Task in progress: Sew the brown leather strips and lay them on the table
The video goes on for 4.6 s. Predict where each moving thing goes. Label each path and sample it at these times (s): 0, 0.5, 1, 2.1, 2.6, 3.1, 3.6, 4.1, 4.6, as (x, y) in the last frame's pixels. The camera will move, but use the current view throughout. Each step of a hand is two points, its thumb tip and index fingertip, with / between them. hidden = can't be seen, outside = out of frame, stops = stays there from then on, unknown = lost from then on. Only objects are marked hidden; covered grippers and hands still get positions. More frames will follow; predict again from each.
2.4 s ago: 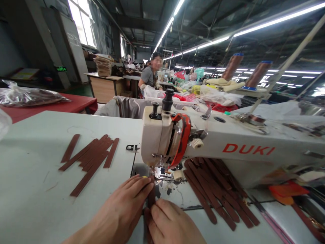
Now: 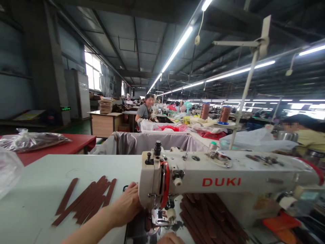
brown leather strip: (147, 218) (140, 234) outside hidden (150, 215) (134, 205) (120, 195) stops
brown leather strip: hidden hidden hidden hidden hidden hidden outside outside (150, 234)
left hand: (142, 203)/(145, 208) (137, 230)/(134, 208) outside/(154, 241) unknown

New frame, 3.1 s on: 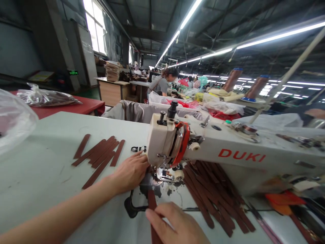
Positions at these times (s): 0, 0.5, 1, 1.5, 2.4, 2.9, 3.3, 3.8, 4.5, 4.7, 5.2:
brown leather strip: (142, 160) (129, 150) stops
brown leather strip: hidden (154, 202) (154, 194) (154, 182) (153, 171) (151, 191) (155, 187) (156, 183) (153, 170) (154, 170) hidden
left hand: (142, 166)/(151, 165) (142, 197)/(160, 182) (142, 193)/(159, 181) (141, 194)/(160, 184) (156, 157)/(153, 156) (147, 185)/(149, 173) (143, 201)/(160, 191) (150, 190)/(161, 184) (148, 191)/(160, 183) (146, 192)/(160, 182) (143, 167)/(150, 171)

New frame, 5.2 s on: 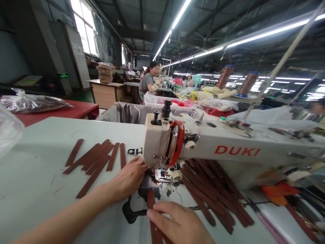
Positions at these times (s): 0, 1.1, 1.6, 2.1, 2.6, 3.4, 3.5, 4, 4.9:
brown leather strip: (153, 216) (153, 190) (154, 181) (153, 174) (146, 191) (153, 191) (155, 191) (153, 173) hidden
left hand: (141, 170)/(148, 173) (145, 193)/(161, 183) (142, 196)/(160, 188) (144, 166)/(149, 171) (140, 187)/(145, 169) (142, 199)/(159, 186) (142, 198)/(159, 185) (142, 199)/(158, 185) (140, 168)/(145, 175)
right hand: (155, 221)/(150, 210) (155, 201)/(148, 200) (162, 198)/(154, 196) (161, 199)/(153, 196) (143, 221)/(140, 222) (157, 205)/(151, 209) (158, 207)/(152, 207) (194, 179)/(190, 177) (159, 229)/(148, 224)

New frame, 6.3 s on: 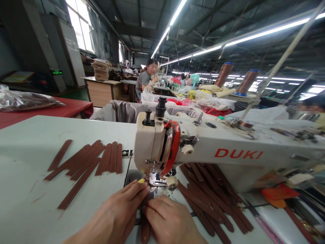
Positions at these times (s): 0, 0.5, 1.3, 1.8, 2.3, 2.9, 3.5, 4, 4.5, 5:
brown leather strip: (146, 210) (143, 196) (145, 179) (119, 207) (124, 212) (145, 200) (146, 195) (145, 179) (138, 187) (123, 160)
brown leather strip: hidden hidden hidden hidden hidden hidden hidden hidden (205, 206) (174, 207)
left hand: (133, 206)/(152, 190) (132, 208)/(153, 194) (140, 167)/(142, 173) (132, 194)/(131, 206) (146, 193)/(137, 201) (133, 218)/(151, 204) (137, 205)/(154, 192) (135, 206)/(152, 190) (127, 192)/(141, 184) (118, 179)/(135, 171)
right hand: (141, 219)/(142, 216) (149, 212)/(144, 210) (152, 204)/(150, 210) unknown

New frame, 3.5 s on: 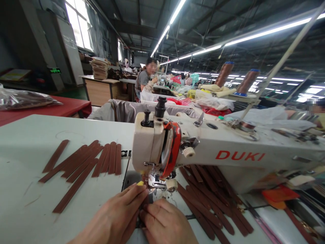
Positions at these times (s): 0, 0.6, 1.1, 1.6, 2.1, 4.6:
brown leather strip: (145, 198) (144, 182) (137, 190) (122, 161) stops
brown leather strip: hidden hidden (206, 210) (174, 211) (144, 212) (142, 200)
left hand: (136, 208)/(153, 194) (134, 209)/(151, 193) (126, 195)/(140, 186) (116, 181)/(134, 172) (126, 213)/(150, 194) (126, 196)/(135, 192)
right hand: (143, 220)/(138, 218) (199, 201)/(195, 196) (211, 203)/(199, 190) unknown

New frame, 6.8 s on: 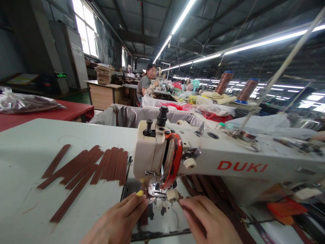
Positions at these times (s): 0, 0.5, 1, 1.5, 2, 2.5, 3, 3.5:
brown leather strip: (145, 205) (142, 193) (130, 179) (121, 167) stops
brown leather strip: hidden (190, 213) (171, 219) (145, 227) (145, 219) (145, 207) (146, 192) hidden
left hand: (148, 217)/(162, 192) (128, 229)/(153, 206) (120, 189)/(143, 177) (118, 222)/(145, 203) (128, 225)/(153, 207) (126, 225)/(151, 208) (126, 216)/(149, 203) unknown

